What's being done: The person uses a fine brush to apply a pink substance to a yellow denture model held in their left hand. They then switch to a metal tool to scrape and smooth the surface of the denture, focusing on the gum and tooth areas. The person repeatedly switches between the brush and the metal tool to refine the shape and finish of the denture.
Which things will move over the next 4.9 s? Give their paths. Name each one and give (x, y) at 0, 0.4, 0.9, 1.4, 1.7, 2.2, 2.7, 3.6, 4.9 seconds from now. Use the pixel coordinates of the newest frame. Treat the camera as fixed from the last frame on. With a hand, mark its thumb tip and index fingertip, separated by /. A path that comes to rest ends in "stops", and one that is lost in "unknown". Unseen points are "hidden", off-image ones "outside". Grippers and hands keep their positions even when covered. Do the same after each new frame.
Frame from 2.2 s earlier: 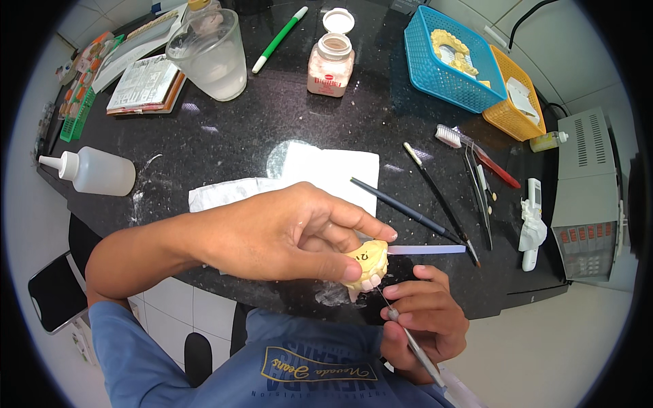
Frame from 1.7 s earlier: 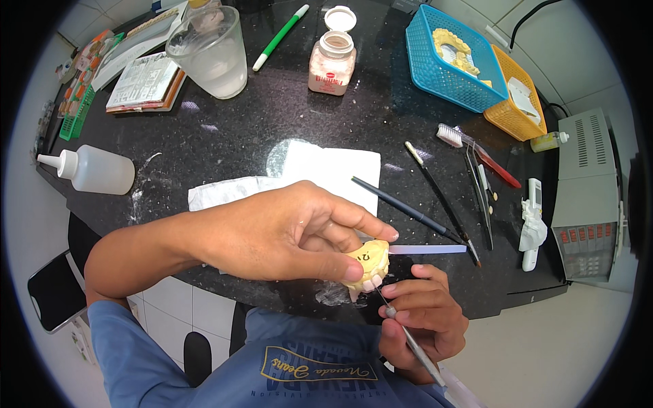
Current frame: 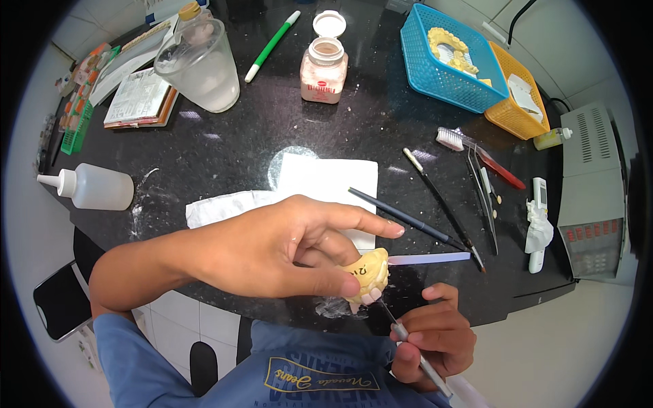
yellow denture model: (369, 273) (368, 273) (368, 273) (369, 272) (367, 271) (374, 251) (375, 220) (423, 264) (425, 298)
metal carving knife: (418, 357) (412, 354) (410, 353) (411, 351) (413, 353) (504, 293) (534, 257) (463, 305) (465, 314)
left hand: (353, 296)/(388, 233) (350, 299)/(385, 236) (350, 302)/(389, 234) (351, 296)/(387, 235) (352, 291)/(386, 235) (357, 277)/(386, 210) (360, 254)/(390, 183) (306, 234)/(320, 217) (266, 328)/(268, 302)
right hand: (382, 343)/(410, 337) (375, 339)/(403, 334) (373, 337)/(399, 334) (375, 335)/(400, 332) (378, 340)/(403, 334) (489, 275)/(505, 256) (501, 254)/(511, 244) (411, 291)/(441, 262) (426, 310)/(443, 285)

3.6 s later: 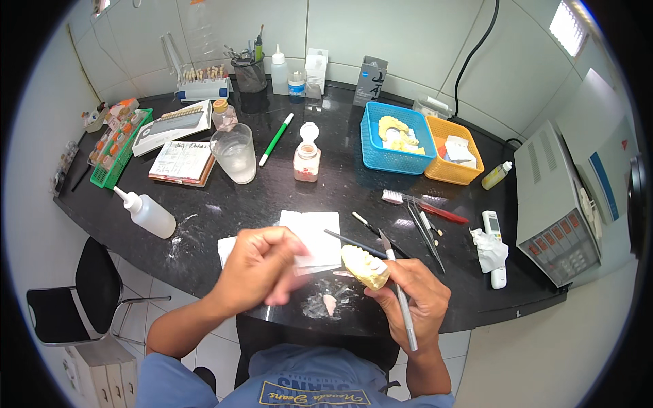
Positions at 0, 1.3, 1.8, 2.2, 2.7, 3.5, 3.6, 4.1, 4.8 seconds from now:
yellow denture model: (364, 266) (379, 299) (360, 314) (346, 316) (338, 301) (341, 296) (342, 295) (342, 295) (337, 299)
metal carving knife: (400, 293) (413, 309) (400, 316) (390, 314) (385, 328) (379, 341) (380, 341) (379, 340) (388, 338)
left hand: (293, 252)/(302, 246) (263, 357)/(266, 338) (352, 346)/(353, 288) (345, 335)/(350, 301) (336, 322)/(334, 292) stops
right hand: (362, 288)/(374, 262) (383, 311)/(388, 286) (370, 324)/(371, 297) (359, 323)/(364, 289) (369, 331)/(375, 307) (356, 330)/(372, 322) (356, 330)/(372, 323) (357, 328)/(371, 322) (368, 332)/(379, 320)

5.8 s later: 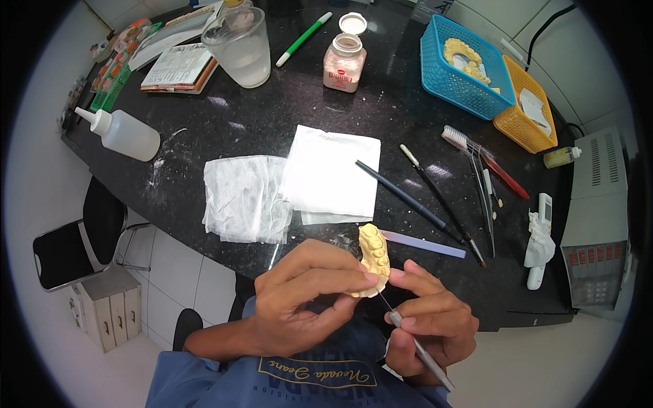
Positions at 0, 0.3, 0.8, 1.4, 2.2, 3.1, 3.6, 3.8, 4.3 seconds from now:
yellow denture model: (373, 262) (374, 263) (375, 263) (367, 264) (357, 265) stops
metal carving knife: (415, 343) (414, 344) (414, 345) (413, 344) (448, 328) (397, 342) (397, 341) (397, 341) (403, 343)
right hand: (379, 327)/(406, 317) (381, 330)/(406, 317) (380, 331)/(405, 319) (379, 330)/(406, 320) (489, 363)/(466, 271) (363, 320)/(395, 312) (361, 321)/(390, 312) (362, 321)/(390, 312) (373, 321)/(401, 313)

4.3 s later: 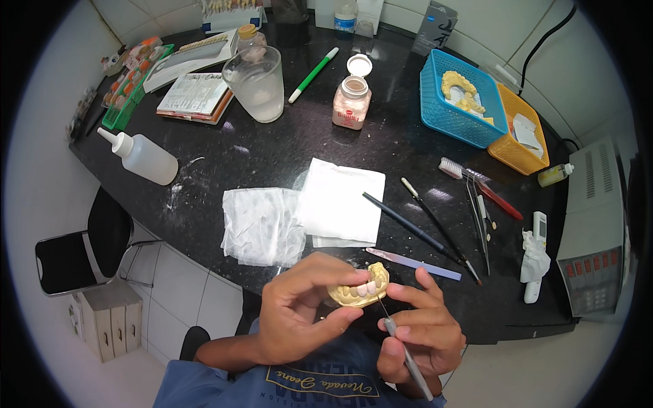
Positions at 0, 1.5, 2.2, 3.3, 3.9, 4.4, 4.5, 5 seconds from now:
left hand: (357, 316)/(363, 275) (353, 315)/(363, 277) (349, 321)/(359, 280) (348, 317)/(353, 287) stops
right hand: (377, 334)/(401, 326) (375, 329)/(405, 320) (367, 328)/(399, 321) (363, 337)/(385, 329) stops

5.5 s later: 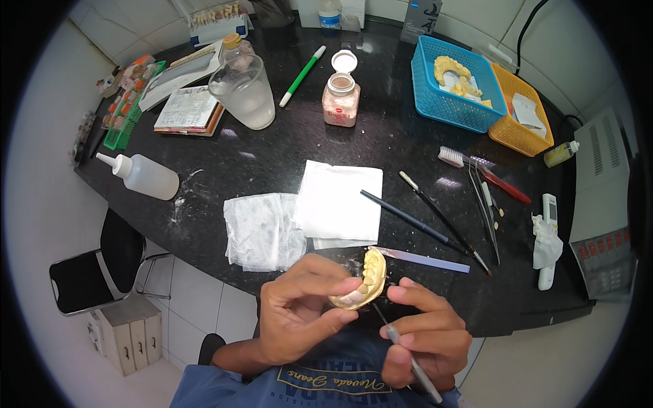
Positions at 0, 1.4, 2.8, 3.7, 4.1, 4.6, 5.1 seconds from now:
metal carving knife: (407, 355) (399, 350) (400, 352) (402, 352) (403, 352) (414, 353) (435, 350)
right hand: (389, 343)/(407, 327) (369, 334)/(387, 327) (371, 335)/(388, 328) unknown

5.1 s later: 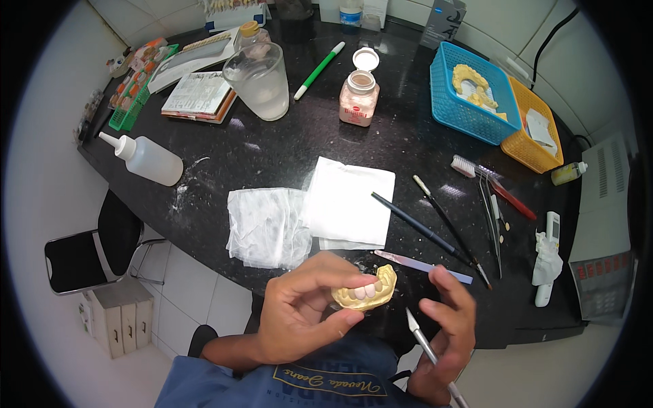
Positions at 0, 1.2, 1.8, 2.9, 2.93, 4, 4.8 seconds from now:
metal carving knife: (435, 359) (408, 353) (421, 348) (507, 328) (513, 322) (421, 357) (418, 339)
left hand: (359, 320)/(370, 279) (365, 326)/(376, 289) (364, 325)/(375, 284) (365, 319)/(371, 273) (364, 319)/(370, 273) (379, 317)/(378, 283) (350, 300)/(368, 238)
right hand: (466, 350)/(423, 304) (381, 334)/(406, 326) (396, 339)/(427, 323) (492, 313)/(504, 299) (493, 307)/(505, 293) (419, 366)/(427, 324) (375, 316)/(412, 304)

